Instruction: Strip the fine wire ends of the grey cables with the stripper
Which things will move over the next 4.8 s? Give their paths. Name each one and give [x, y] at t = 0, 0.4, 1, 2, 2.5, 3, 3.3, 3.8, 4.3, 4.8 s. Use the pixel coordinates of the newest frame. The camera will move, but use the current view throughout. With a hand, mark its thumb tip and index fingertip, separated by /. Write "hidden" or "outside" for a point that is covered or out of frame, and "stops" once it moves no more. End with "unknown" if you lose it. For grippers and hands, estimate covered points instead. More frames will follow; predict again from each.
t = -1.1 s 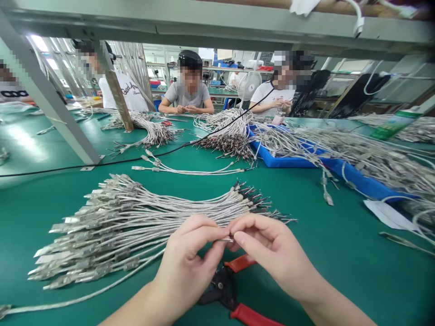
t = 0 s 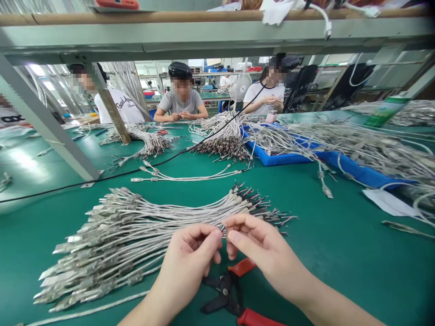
grey cable with plug: [136, 296] [134, 300] [155, 295] [210, 240] [206, 201] [203, 178] [224, 180] [207, 177] [205, 171] [196, 174]
left hand: [225, 227]/[226, 244] [229, 232]/[233, 256] [233, 234]/[236, 257] [198, 254]/[198, 251] unknown
right hand: [229, 228]/[225, 228] [225, 233]/[225, 243] [228, 227]/[228, 239] [273, 191]/[259, 199] unknown

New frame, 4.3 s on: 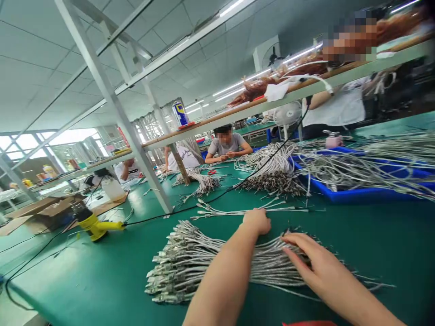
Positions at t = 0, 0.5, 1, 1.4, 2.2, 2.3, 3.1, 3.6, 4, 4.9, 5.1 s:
grey cable with plug: [250, 211] [239, 214] stops
grey cable with plug: hidden hidden [229, 249] [222, 314] [271, 277] [271, 276] [265, 270] [269, 271] [270, 269] [262, 264] [265, 264]
left hand: [275, 224]/[270, 218] [205, 245]/[205, 241] [198, 251]/[207, 248] [195, 324]/outside [282, 274]/[289, 292] [277, 269]/[285, 287] [269, 263]/[279, 283] [272, 266]/[281, 288] [270, 264]/[282, 278] [266, 257]/[266, 273] [266, 261]/[269, 278]
right hand: [285, 247]/[277, 241] [280, 271]/[267, 260] [267, 259]/[261, 240] [275, 244]/[270, 242] [269, 251]/[271, 260] [270, 251]/[270, 260] [271, 248]/[272, 254] [266, 255]/[273, 267] [271, 249]/[278, 266] [261, 259]/[268, 277] [263, 260]/[269, 276]

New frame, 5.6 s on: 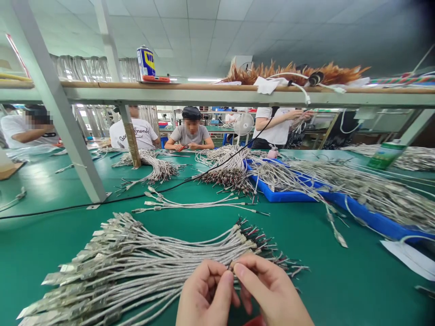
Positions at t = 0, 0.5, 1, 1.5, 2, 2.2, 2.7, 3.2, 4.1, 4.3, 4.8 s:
grey cable with plug: [231, 269] [232, 270] [232, 271] [232, 266] [232, 268] [221, 281] outside outside outside stops
left hand: [239, 267]/[233, 283] [240, 268]/[235, 283] [240, 269]/[234, 288] [236, 264]/[233, 285] [240, 266]/[238, 285] [229, 261]/[230, 277] [221, 254]/[223, 274] [227, 257]/[234, 273] [238, 267]/[237, 274] [237, 266]/[237, 279] [239, 265]/[234, 283]
right hand: [232, 259]/[234, 279] [228, 261]/[230, 280] [228, 265]/[233, 282] [231, 259]/[236, 282] [233, 259]/[232, 274] [219, 277]/[215, 285] [213, 286]/[215, 300] [227, 268]/[229, 285] [236, 257]/[241, 279] [235, 259]/[237, 281] [233, 262]/[234, 283]

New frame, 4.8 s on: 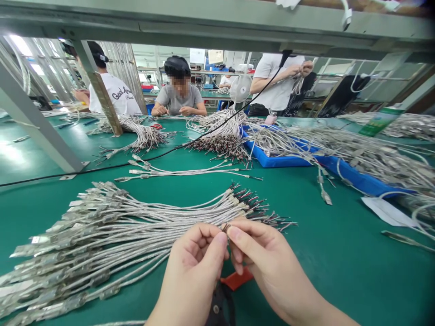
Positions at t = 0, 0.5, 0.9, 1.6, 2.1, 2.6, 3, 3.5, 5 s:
grey cable with plug: [139, 322] outside outside [133, 324] outside [134, 303] [135, 310] [134, 308] [126, 317]
left hand: [233, 230]/[227, 247] [228, 229]/[222, 245] [235, 230]/[227, 244] [227, 225]/[219, 240] [232, 238]/[230, 250] [231, 245]/[234, 257] [229, 232]/[222, 246] [227, 230]/[217, 245] [229, 230]/[238, 264]
right hand: [226, 227]/[227, 247] [227, 225]/[227, 240] [227, 224]/[227, 242] [230, 226]/[219, 233] [231, 231]/[235, 248] [233, 235]/[240, 252] [230, 222]/[233, 242] [229, 229]/[224, 240] [228, 230]/[230, 229]

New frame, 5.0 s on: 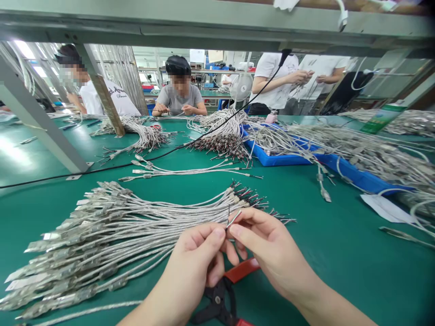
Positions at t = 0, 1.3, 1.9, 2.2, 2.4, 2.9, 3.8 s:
grey cable with plug: [136, 302] [139, 311] [227, 235] [141, 314] [142, 311] [132, 316] [137, 300]
left hand: [229, 225]/[238, 256] [245, 232]/[239, 250] [235, 229]/[232, 235] [234, 224]/[230, 235] [234, 228]/[227, 236] [229, 228]/[226, 244] [233, 226]/[228, 236]
right hand: [229, 225]/[231, 225] [232, 223]/[237, 232] [237, 213]/[238, 224] [233, 218]/[235, 231] [230, 221]/[232, 234] [234, 215]/[239, 236] [227, 224]/[227, 227]

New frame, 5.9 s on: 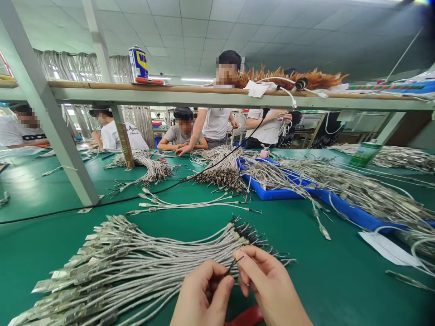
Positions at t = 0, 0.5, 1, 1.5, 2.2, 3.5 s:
grey cable with plug: [228, 270] [228, 269] outside outside outside outside
left hand: [234, 274]/[230, 288] [232, 267]/[233, 281] [229, 266]/[226, 272] [232, 272]/[232, 281] [227, 264]/[225, 276] [216, 254]/[220, 259]
right hand: [235, 249]/[233, 262] [230, 257]/[229, 270] [229, 260]/[230, 274] [230, 256]/[235, 274] [232, 259]/[226, 266] [211, 282]/[215, 300]

